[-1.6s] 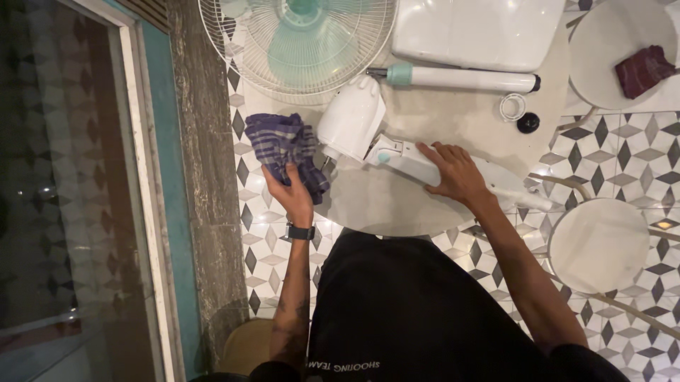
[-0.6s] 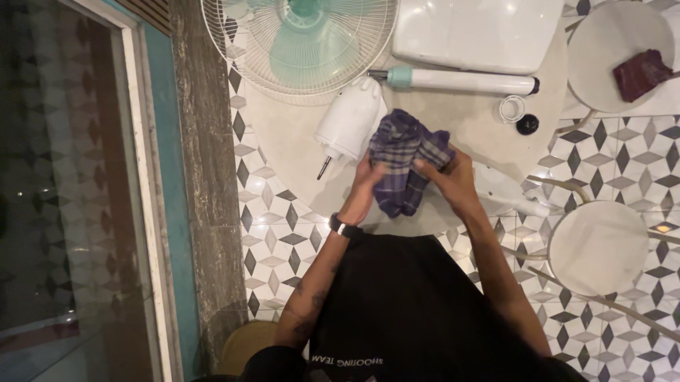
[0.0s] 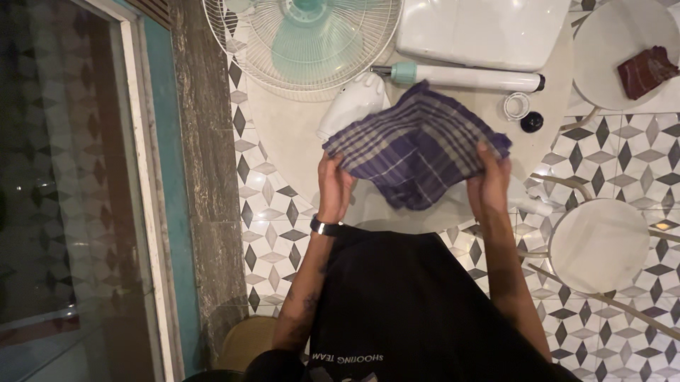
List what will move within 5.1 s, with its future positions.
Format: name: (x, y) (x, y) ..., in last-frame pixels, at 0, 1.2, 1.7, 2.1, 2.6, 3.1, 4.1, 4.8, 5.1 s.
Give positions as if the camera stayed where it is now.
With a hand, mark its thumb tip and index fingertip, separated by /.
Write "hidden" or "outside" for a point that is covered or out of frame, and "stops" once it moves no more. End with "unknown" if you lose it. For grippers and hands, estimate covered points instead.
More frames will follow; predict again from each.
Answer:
purple plaid cloth: (418, 146) (440, 146) (473, 144) (454, 172) (488, 178) (516, 185) (530, 187) (530, 184) (502, 170)
left hand: (342, 154)/(347, 141) (355, 151)/(335, 118) (370, 159)/(369, 144) (390, 151)/(392, 131) (392, 146)/(386, 125) (389, 137)/(375, 119) (421, 149)/(385, 143) stops
right hand: (481, 146)/(476, 136) (493, 136)/(499, 111) (434, 174)/(438, 155) (403, 171)/(412, 138) (441, 188)/(453, 157) (487, 203)/(489, 174) (498, 207)/(509, 173) (498, 204)/(508, 167) (461, 189)/(466, 148)

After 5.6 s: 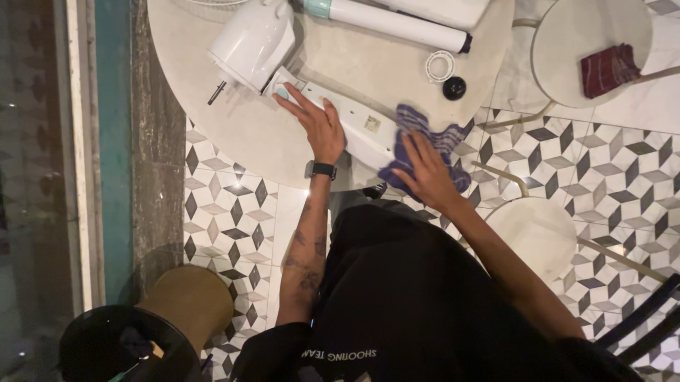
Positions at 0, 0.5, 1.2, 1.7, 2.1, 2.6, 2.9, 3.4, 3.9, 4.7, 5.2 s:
purple plaid cloth: (427, 153) (412, 141) (399, 138) (423, 151) (404, 142) (425, 155) (401, 140) (432, 149) (415, 141) (413, 139) (437, 156)
right hand: (395, 173)/(407, 133) (367, 155)/(378, 117) (357, 149)/(348, 115) (397, 179)/(382, 146) (362, 163)/(352, 126) (380, 169)/(386, 131) (357, 152)/(352, 115) (395, 175)/(401, 135) (367, 154)/(376, 114) (361, 153)/(374, 107) (400, 178)/(411, 137)

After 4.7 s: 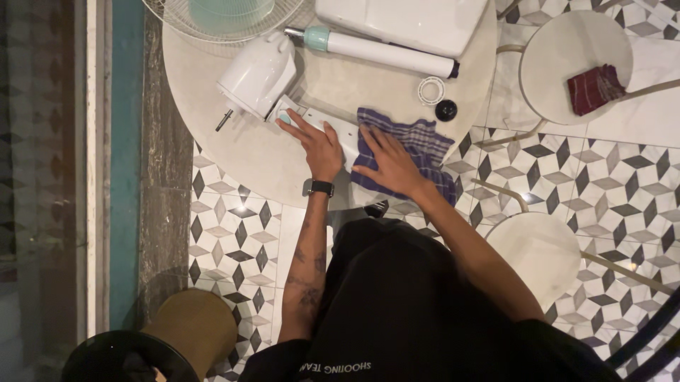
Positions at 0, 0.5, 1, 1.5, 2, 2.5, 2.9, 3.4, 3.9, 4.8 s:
purple plaid cloth: (404, 155) (427, 170) (401, 157) (407, 165) (405, 160) (410, 165) (402, 155) (419, 167) (403, 157) (391, 151)
right hand: (355, 169)/(366, 126) (394, 193)/(402, 153) (364, 173)/(357, 140) (390, 191)/(368, 165) (373, 184)/(365, 153) (374, 181)/(373, 147) (363, 166)/(372, 130) (382, 177)/(397, 141) (359, 171)/(370, 127) (348, 162)/(351, 125)

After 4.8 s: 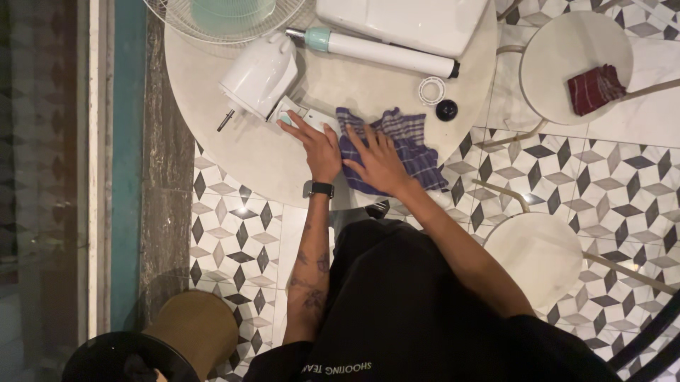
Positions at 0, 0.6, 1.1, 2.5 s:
purple plaid cloth: (390, 151) (411, 162) (392, 156) (418, 168)
right hand: (348, 162)/(349, 125) (374, 183)/(377, 140) (377, 184)/(354, 153) (388, 190)/(394, 150)

